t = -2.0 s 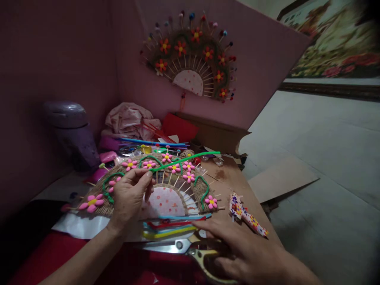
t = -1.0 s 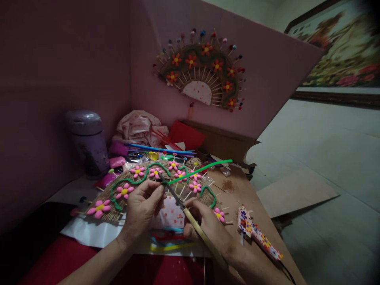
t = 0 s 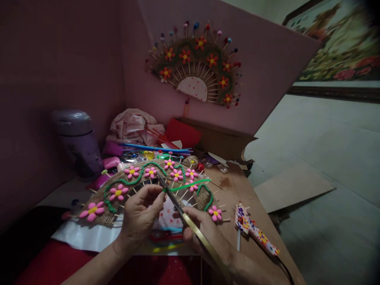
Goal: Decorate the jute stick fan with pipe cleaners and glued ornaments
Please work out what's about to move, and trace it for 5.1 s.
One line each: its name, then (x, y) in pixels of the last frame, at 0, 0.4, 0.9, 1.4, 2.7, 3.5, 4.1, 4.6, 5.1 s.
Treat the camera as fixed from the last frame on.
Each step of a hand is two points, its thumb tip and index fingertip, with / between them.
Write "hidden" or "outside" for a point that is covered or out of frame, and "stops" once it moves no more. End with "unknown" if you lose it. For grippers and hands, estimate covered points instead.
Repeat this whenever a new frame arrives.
gold-handled scissors: (189, 222) (190, 226) (203, 217) hidden (175, 280) stops
long green pipe cleaner: (189, 186) (191, 187) (186, 235) stops
small green pipe cleaner piece: hidden hidden (155, 184) (157, 182) (183, 212) (184, 214) (184, 211) (180, 211) (183, 216)
left hand: (165, 194)/(163, 193) (166, 199)/(165, 195) (157, 187)/(153, 186) (159, 184)/(155, 185) (183, 214)/(184, 217) (182, 218)/(185, 224) (185, 214)/(186, 210) (183, 211)/(183, 213) (185, 216)/(177, 225)
right hand: (184, 233)/(171, 222) (185, 244)/(172, 224) (190, 229)/(188, 214) unknown

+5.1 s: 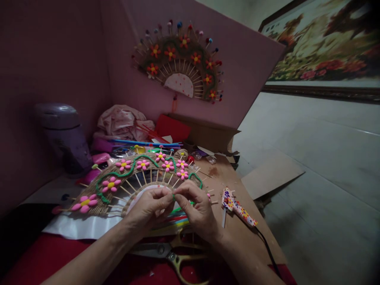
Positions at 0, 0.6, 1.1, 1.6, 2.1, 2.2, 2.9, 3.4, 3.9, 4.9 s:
small green pipe cleaner piece: (174, 196) (174, 194) (174, 192) (170, 188) (168, 187) (168, 187) (172, 193) stops
floral-patterned hot glue gun: (236, 207) (236, 207) (236, 207) (236, 204) (242, 201) (248, 197) (209, 208) (205, 207) stops
left hand: (175, 195)/(169, 205) (176, 196)/(176, 202) (176, 196)/(176, 200) (170, 189)/(169, 193) (170, 189)/(167, 192) (171, 189)/(168, 194) (174, 193)/(172, 198) stops
right hand: (178, 195)/(174, 196) (179, 195)/(178, 198) (178, 192)/(177, 193) (238, 203)/(235, 195) (244, 207)/(238, 197) (245, 204)/(241, 198) (203, 215)/(199, 233) (199, 215)/(196, 237) stops

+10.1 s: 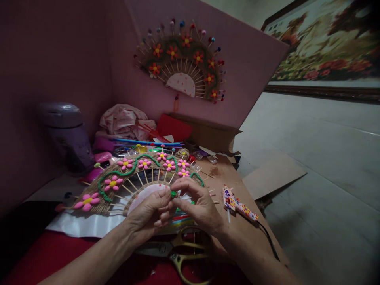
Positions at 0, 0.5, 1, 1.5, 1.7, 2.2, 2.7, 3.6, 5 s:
small green pipe cleaner piece: (173, 194) (175, 194) (197, 160) (197, 160) (196, 160) stops
left hand: (172, 192)/(171, 198) (175, 193)/(174, 200) (178, 196)/(180, 194) (172, 199)/(176, 195) (173, 200)/(177, 197) (174, 200)/(177, 198) (175, 202)/(178, 200) (175, 201)/(177, 201) (174, 202)/(175, 203)
right hand: (174, 201)/(172, 191) (174, 197)/(173, 193) (199, 161)/(197, 160) (198, 161)/(196, 160) (197, 161)/(195, 160) stops

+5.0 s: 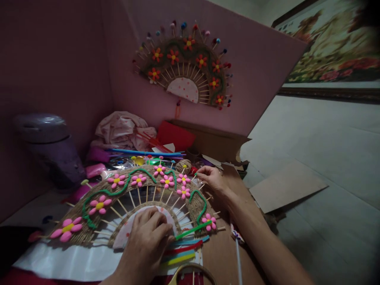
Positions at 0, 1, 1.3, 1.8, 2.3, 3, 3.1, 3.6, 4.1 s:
right hand: (197, 174)/(198, 174) (197, 174)/(198, 174) (197, 174)/(197, 174) (197, 175)/(195, 175) (199, 174)/(195, 173) (199, 174)/(197, 172) (198, 175)/(197, 174) (230, 169)/(220, 174) (300, 172)/(298, 194)

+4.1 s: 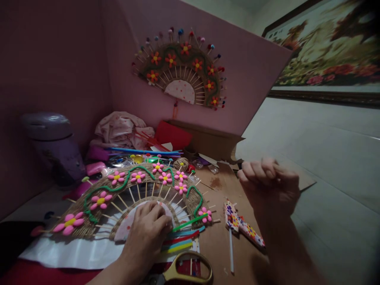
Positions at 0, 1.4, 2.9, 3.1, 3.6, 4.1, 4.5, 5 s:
left hand: (169, 222)/(171, 226) (168, 222)/(170, 228) (169, 222)/(170, 227) (169, 223)/(169, 228) (168, 222)/(169, 228) (164, 220)/(171, 218) (165, 219)/(171, 219) (164, 210)/(158, 216)
right hand: (277, 162)/(277, 181) (201, 166)/(199, 162) (204, 166)/(201, 164) (211, 166)/(208, 163) (220, 210)/(214, 212) (217, 223)/(211, 218) (214, 223)/(207, 216) (208, 215)/(206, 215)

